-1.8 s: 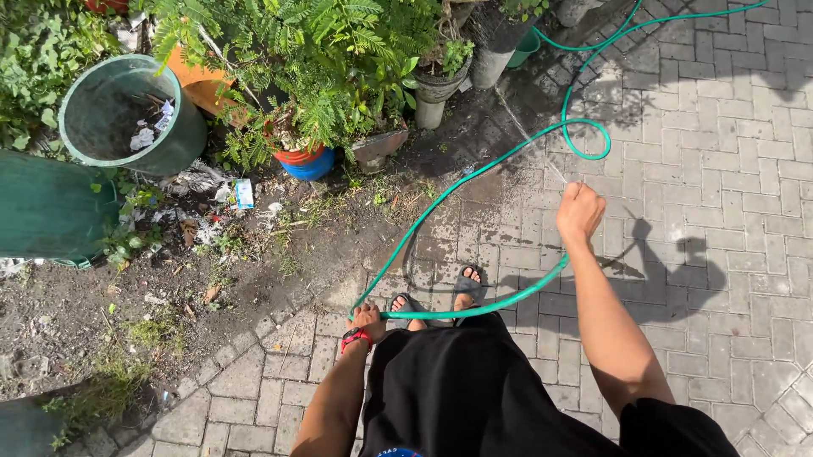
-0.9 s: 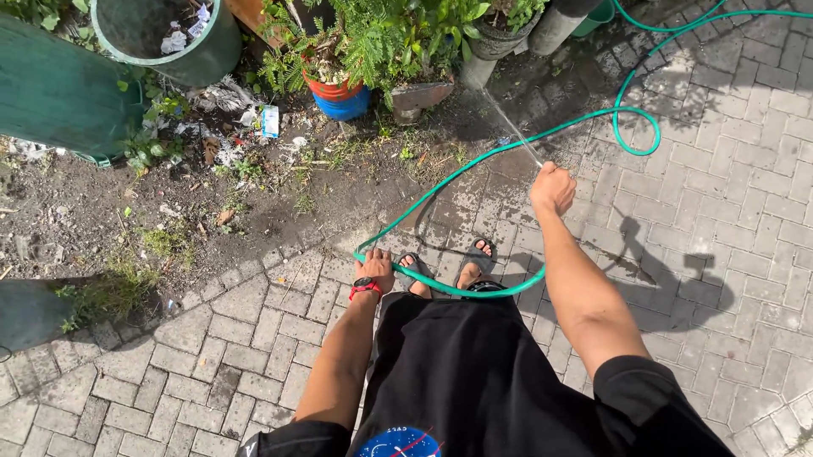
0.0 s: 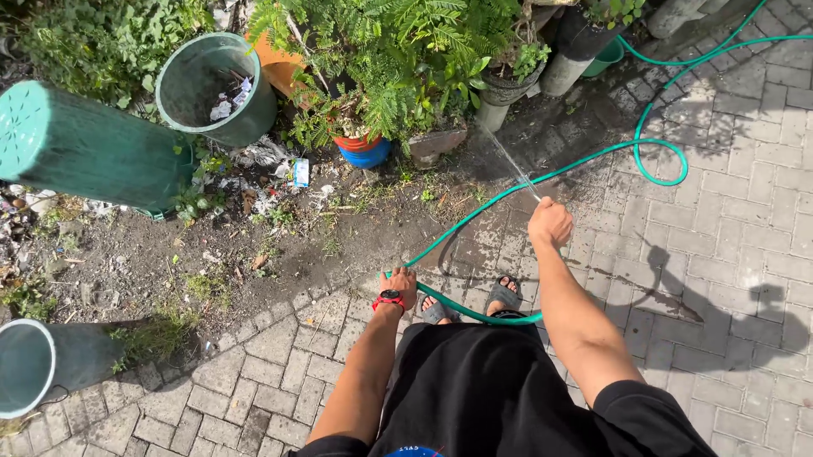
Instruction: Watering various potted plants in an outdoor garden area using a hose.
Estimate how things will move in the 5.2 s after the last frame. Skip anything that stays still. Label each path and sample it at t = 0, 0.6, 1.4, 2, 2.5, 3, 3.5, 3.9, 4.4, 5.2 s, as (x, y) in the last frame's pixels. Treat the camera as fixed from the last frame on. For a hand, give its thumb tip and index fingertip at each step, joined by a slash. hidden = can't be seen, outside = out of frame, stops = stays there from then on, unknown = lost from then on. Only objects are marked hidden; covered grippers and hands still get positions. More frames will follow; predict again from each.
green garden hose: (518, 188) (518, 183) (488, 193) (508, 177) (506, 185) (538, 170) (542, 176) (529, 174) (512, 183) (498, 188)
left hand: (412, 276)/(410, 273) (413, 281)/(413, 275) (421, 287)/(419, 277) (407, 309)/(404, 300) (406, 316)/(402, 307) (408, 311)/(398, 305) (407, 313)/(398, 306) (403, 313)/(393, 306) (402, 318)/(393, 309) (407, 318)/(399, 305)
right hand: (549, 197)/(547, 209) (565, 206)/(563, 217) (589, 218)/(586, 227) (596, 209)/(590, 220) (548, 209)/(550, 222) (556, 198)/(554, 213) (563, 207)/(560, 216) (572, 205)/(566, 217) (560, 214)/(560, 224) (551, 211)/(554, 222)

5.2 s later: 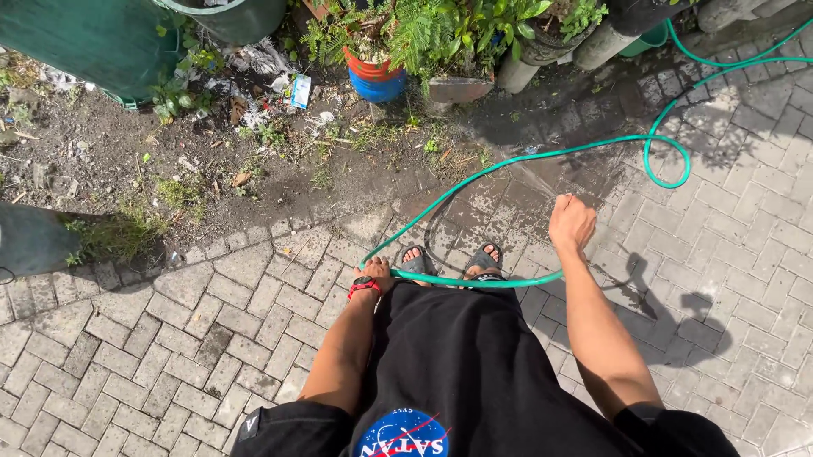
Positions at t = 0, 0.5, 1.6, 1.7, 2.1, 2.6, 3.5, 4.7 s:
green garden hose: (514, 160) (520, 161) (527, 157) (527, 155) (530, 157) (539, 153) (565, 158) (534, 154)
left hand: (393, 274)/(386, 260) (393, 275)/(387, 263) (391, 276)/(384, 267) (390, 276)/(384, 268) (392, 275)/(385, 264) (395, 264)/(387, 255) (431, 256)/(419, 240) (418, 251)/(412, 241)
right hand: (565, 195)/(564, 206) (559, 189)/(556, 200) (566, 182)/(562, 195) (583, 180)/(576, 194) (584, 187)/(577, 199) (615, 197)/(605, 207) (635, 158)/(622, 172) (608, 150)/(600, 163)

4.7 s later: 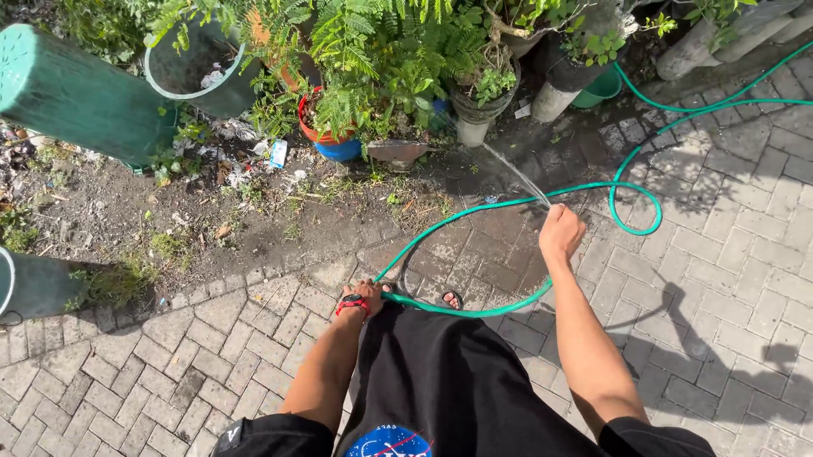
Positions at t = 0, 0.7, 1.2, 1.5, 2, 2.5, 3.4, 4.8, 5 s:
green garden hose: (489, 206) (494, 222) (485, 212) (482, 211) stops
left hand: (382, 297)/(379, 287) (380, 294)/(378, 288) (376, 302)/(373, 295) (375, 304)/(369, 293) stops
right hand: (552, 204)/(549, 216) (573, 207)/(567, 216) (551, 168)/(544, 183) (544, 158)/(537, 176) (543, 152)/(538, 170) (537, 153)/(530, 172) (553, 150)/(539, 169) (535, 174)/(531, 190) (564, 183)/(554, 200)

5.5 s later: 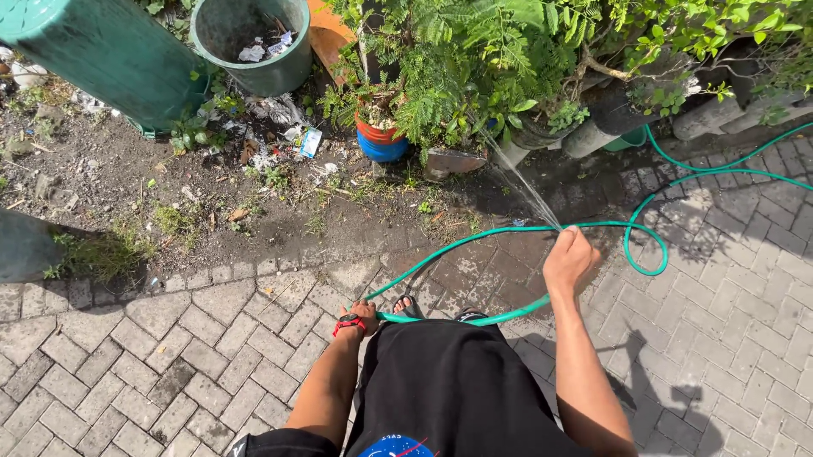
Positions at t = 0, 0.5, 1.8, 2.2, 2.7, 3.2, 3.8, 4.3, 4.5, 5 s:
right hand: (574, 228)/(567, 243) (592, 222)/(582, 239) (584, 240)/(577, 250) (559, 237)/(557, 251) (540, 238)/(539, 251) stops

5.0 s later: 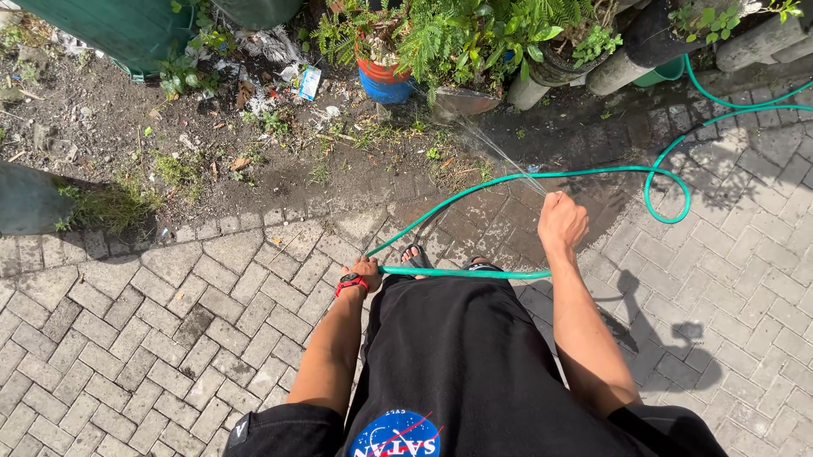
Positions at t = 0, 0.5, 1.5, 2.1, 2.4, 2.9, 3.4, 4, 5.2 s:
right hand: (557, 192)/(555, 203) (559, 192)/(556, 205) (531, 171)/(541, 174) (536, 177)/(544, 192) (542, 180)/(548, 193) (550, 173)/(557, 190) (564, 175)/(567, 192) (584, 187)/(583, 202) (597, 210)/(591, 223)

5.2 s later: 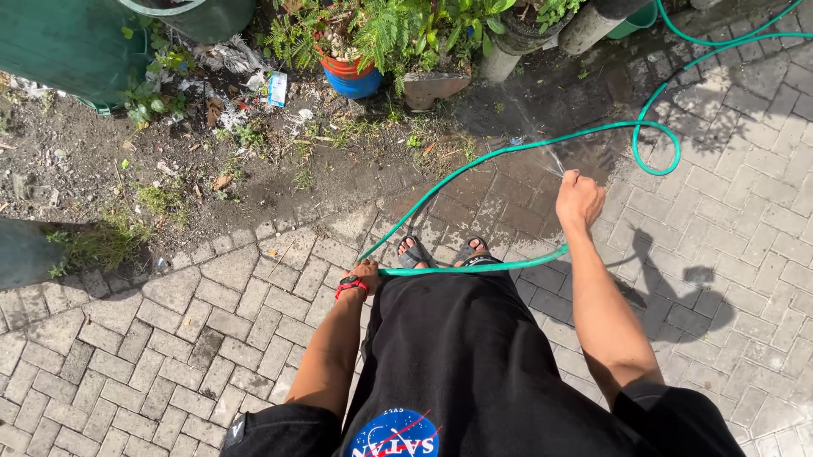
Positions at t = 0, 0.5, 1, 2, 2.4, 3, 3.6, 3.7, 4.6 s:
green garden hose: (511, 149) (513, 152) (524, 156) (538, 151) (538, 156) (527, 156) (512, 156) (515, 156) (524, 152)
left hand: (379, 278)/(375, 267) (384, 274)/(376, 265) (395, 272)/(388, 262) (414, 272)/(406, 260) (411, 271)/(402, 261) (400, 262)/(394, 251) (395, 264)/(385, 252) (397, 265)/(386, 256) (420, 282)/(409, 275)
right hand: (580, 172)/(576, 186) (617, 181)/(605, 197) (616, 179)/(607, 194) (613, 175)/(604, 190) (618, 173)/(610, 185) (615, 178)/(605, 196) (625, 188)/(614, 202) (607, 192)/(600, 206) (637, 172)/(621, 186)

